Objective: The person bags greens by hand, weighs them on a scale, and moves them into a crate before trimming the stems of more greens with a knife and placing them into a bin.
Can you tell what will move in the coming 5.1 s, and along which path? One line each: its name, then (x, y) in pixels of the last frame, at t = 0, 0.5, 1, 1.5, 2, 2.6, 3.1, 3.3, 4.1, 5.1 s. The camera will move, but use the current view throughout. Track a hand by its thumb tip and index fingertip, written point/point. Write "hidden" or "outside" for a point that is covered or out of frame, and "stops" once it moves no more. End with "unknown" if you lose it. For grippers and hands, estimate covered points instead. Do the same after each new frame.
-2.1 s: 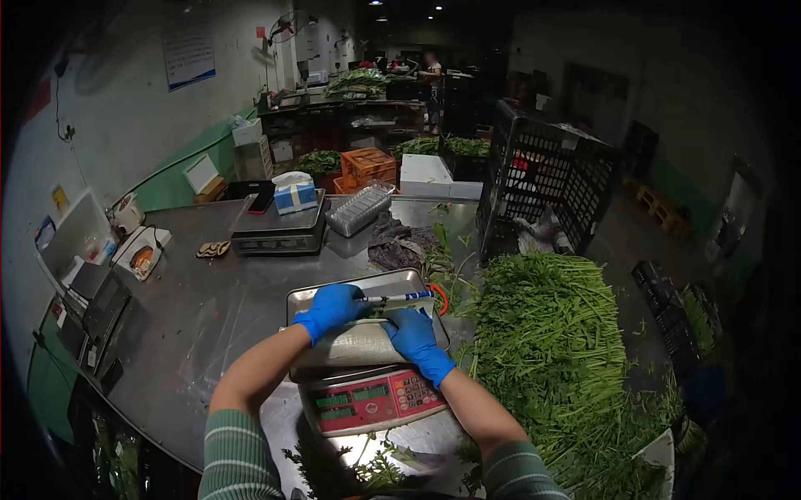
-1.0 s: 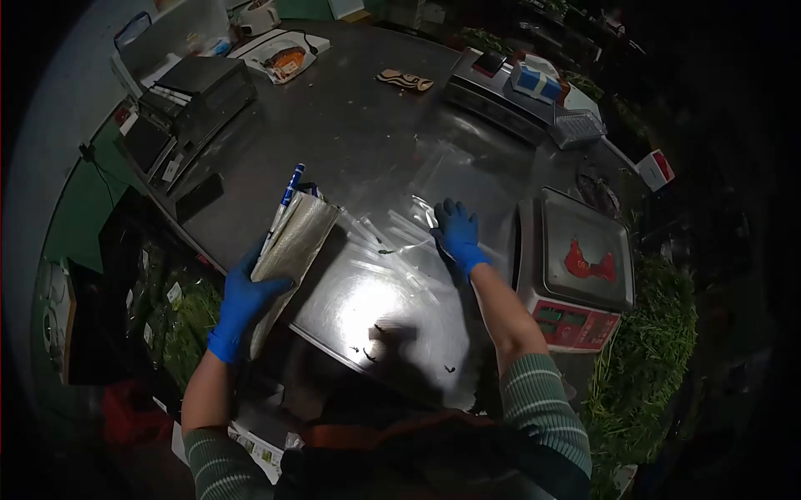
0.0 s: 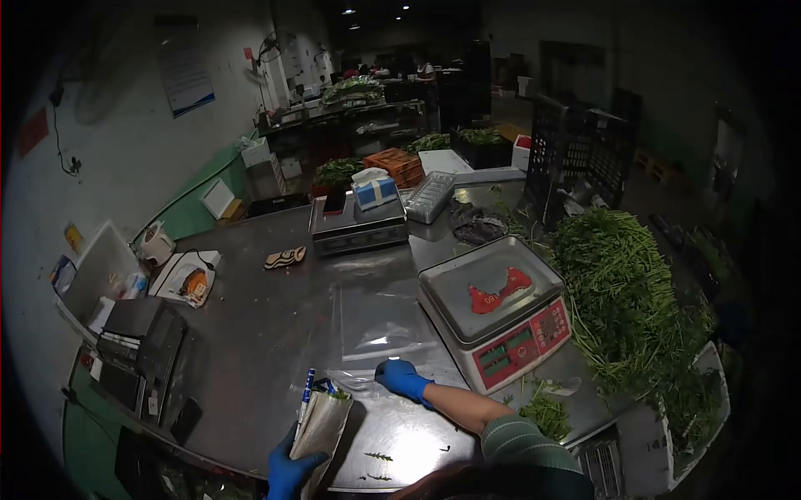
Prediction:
white woven sack sheet with blue print: (320, 431) (342, 426) (335, 429) (339, 416) (313, 436) (371, 423) (383, 396) (350, 376) (410, 144) (450, 277)
clear plastic bag: (373, 340) (373, 353) (375, 345) (367, 351) (303, 401) (320, 390) (332, 408) (301, 408) (292, 413) (320, 404)
portion of leafy greens: (338, 395) (356, 394) (349, 390) (337, 386) (252, 484) (321, 395) (315, 410) (278, 411) (274, 423) (320, 404)
left hand: (326, 458)/(304, 428) (347, 457)/(320, 424) (339, 453)/(312, 421) (332, 451)/(310, 420) (329, 445)/(332, 418) (327, 443)/(319, 431) (281, 400)/(286, 370) (261, 386)/(269, 350) (268, 366)/(278, 330) (349, 454)/(359, 438)
right hand: (377, 377)/(378, 376) (379, 397)/(380, 392) (379, 393)/(381, 390) (385, 390)/(388, 386) (325, 398)/(328, 394) (367, 424)/(369, 402) (374, 357)/(370, 360) (356, 339)/(357, 348) (492, 176)/(486, 158) (396, 442)/(395, 441)

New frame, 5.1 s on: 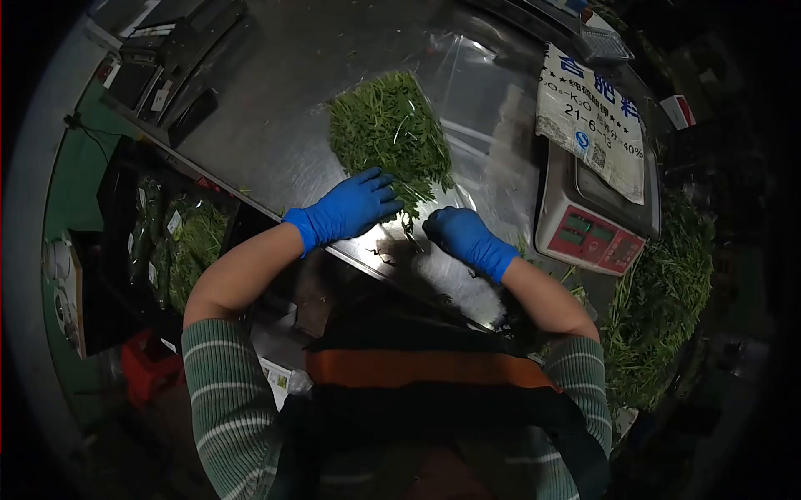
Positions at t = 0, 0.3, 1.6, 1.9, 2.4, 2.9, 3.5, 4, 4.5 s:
clear plastic bag: (390, 137) (390, 139) (372, 144) (269, 142) (138, 229) (178, 232) (220, 289) stops
portion of leafy greens: (390, 137) (390, 139) (372, 144) (269, 142) (138, 229) (178, 232) (220, 289) stops
small bunch of leafy greens: (537, 306) (537, 306) (537, 306) (537, 306) (537, 306) (537, 306) (537, 306) (539, 307) (595, 263)
left hand: (378, 217)/(402, 204) (383, 225)/(394, 215) (345, 175)/(312, 134) (250, 182)/(255, 166) (144, 261)/(148, 246) (187, 230)/(191, 220) (564, 276)/(559, 242) (554, 340)/(579, 309) (630, 236)/(632, 224)
right hand: (434, 234)/(433, 231) (426, 239)/(428, 236) (404, 134)/(408, 135) (328, 169)/(326, 160) (403, 248)/(399, 238) (396, 242)/(402, 230) (525, 391)/(531, 378) (578, 311)/(585, 301) (636, 310)/(640, 298)

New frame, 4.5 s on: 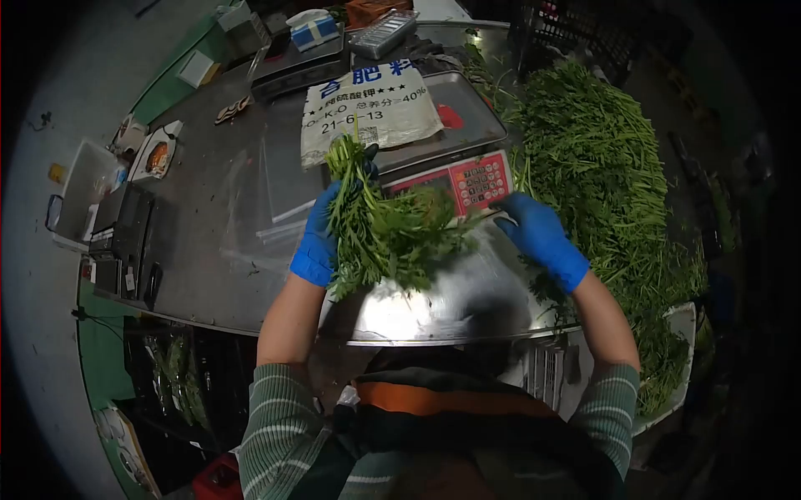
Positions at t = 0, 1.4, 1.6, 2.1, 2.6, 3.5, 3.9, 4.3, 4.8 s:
small bunch of leafy greens: (382, 225) (382, 109) (405, 119) (395, 127) stops
left hand: (343, 185)/(365, 169) (418, 107)/(407, 90) (435, 133)/(428, 112) (586, 159)/(589, 127) (638, 139)/(644, 101) (634, 110)/(629, 98) (638, 108)/(633, 98) (640, 136)/(636, 86) (639, 117)/(631, 96)
right hand: (504, 224)/(500, 209) (399, 255)/(396, 242) (488, 271)/(486, 262) (636, 139)/(636, 107) (639, 145)/(633, 126) (681, 108)/(688, 95) (636, 139)/(637, 137) (645, 108)/(638, 98) (635, 106)/(634, 97)

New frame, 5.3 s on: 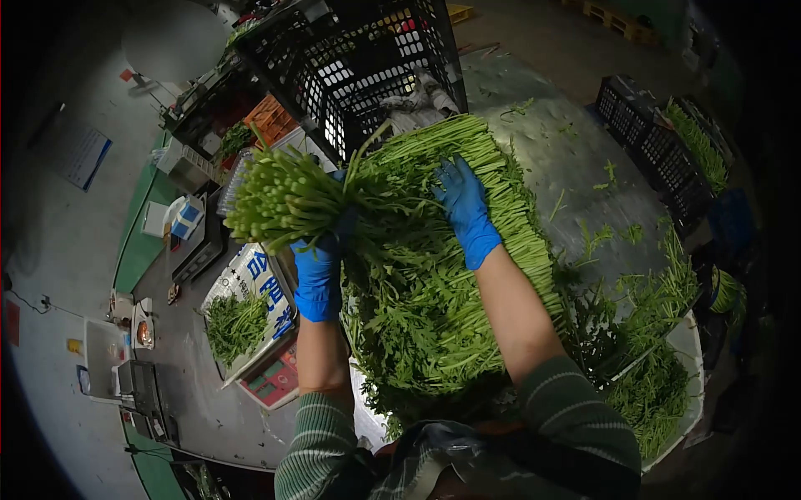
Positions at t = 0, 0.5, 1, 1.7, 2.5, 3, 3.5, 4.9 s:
large bunch of long-stemmed greens: (319, 206) (326, 198) (194, 251) (261, 202) (498, 391) (595, 452) (646, 440) (661, 407)
left hand: (348, 212)/(322, 187) (344, 217)/(329, 188) (108, 274)/(112, 231) (154, 131)/(148, 117) outside/(544, 375) outside/(568, 443) (624, 472)/(638, 443) (656, 390)/(660, 384)
right hand: (459, 159)/(453, 154) (401, 176)/(403, 161) (394, 186)/(398, 167) (335, 341)/(364, 286) (559, 406)/(556, 340) (611, 466)/(627, 426) (664, 433)/(662, 418) (655, 425)/(655, 428)

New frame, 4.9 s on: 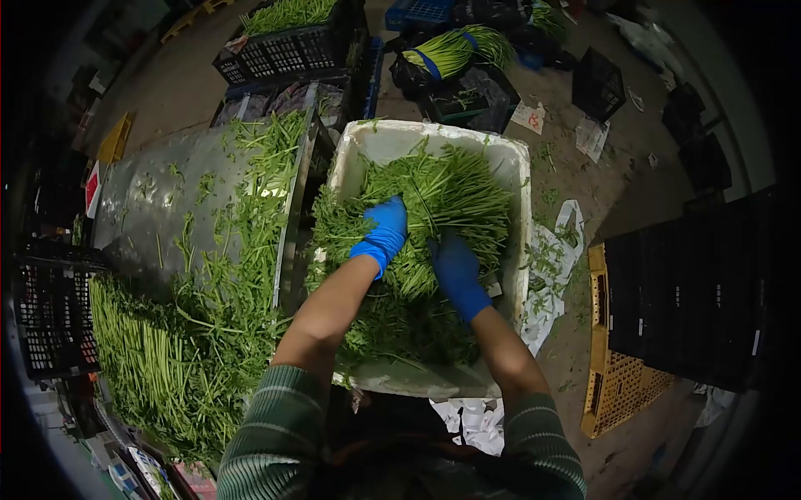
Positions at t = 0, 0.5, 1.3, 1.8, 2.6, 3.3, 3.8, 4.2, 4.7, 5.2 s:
large bunch of long-stemmed greens: (419, 219) (419, 226) (251, 277) (451, 233) (359, 312) (249, 329) (344, 234) (387, 315) (354, 281) (274, 368)
left hand: (393, 217)/(391, 207) (379, 217)/(373, 199) (280, 276)/(280, 230) (286, 350)/(284, 319) (298, 385)/(254, 332) (234, 416)/(197, 354) (312, 453)/(308, 441) (202, 397)/(190, 365) (150, 412)/(130, 352) (215, 421)/(195, 367)
right hand: (431, 243)/(444, 239) (427, 272)/(436, 269) (271, 340)/(275, 238) (427, 274)/(417, 249) (403, 306)/(389, 284) (301, 302)/(277, 230) (372, 262)/(372, 207) (429, 292)/(421, 256) (410, 280)/(391, 244) (335, 315)/(275, 257)

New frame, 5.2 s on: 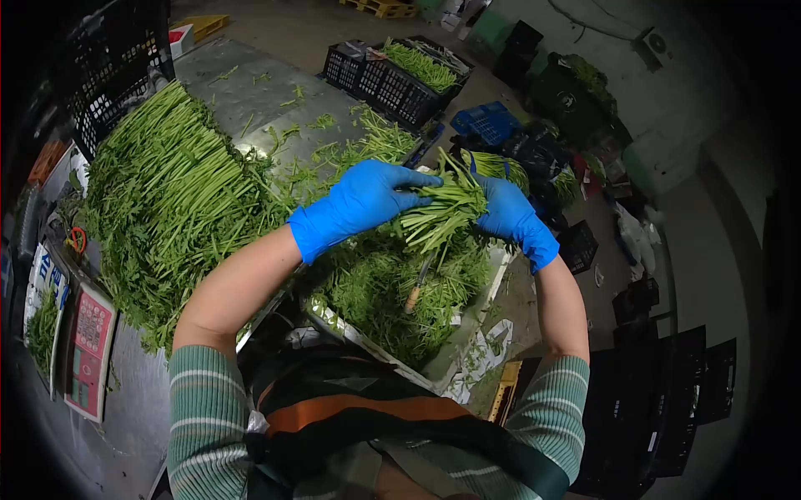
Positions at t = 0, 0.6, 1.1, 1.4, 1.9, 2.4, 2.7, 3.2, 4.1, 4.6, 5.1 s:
large bunch of long-stemmed greens: (441, 212) (455, 202) (461, 180) (474, 154) (434, 167) (455, 173) (391, 177) (395, 207) (395, 245) (455, 229) (255, 176)
left hand: (426, 199)/(427, 175) (429, 197)/(428, 171) (434, 189)/(422, 177) (414, 212)/(407, 172) (423, 269)/(418, 249) (365, 286)/(360, 261) (435, 194)/(435, 180) (416, 221)/(405, 215) (423, 247)/(400, 205) (386, 207)/(362, 144) (206, 125)/(221, 106)
right hand: (473, 213)/(463, 177) (472, 211)/(466, 169) (476, 197)/(475, 163) (475, 180)/(472, 148) (478, 173)/(473, 145) (497, 173)/(489, 147) (432, 197)/(428, 165) (412, 197)/(413, 165) (399, 179)/(410, 134) (459, 167)/(461, 145) (390, 68)/(373, 53)

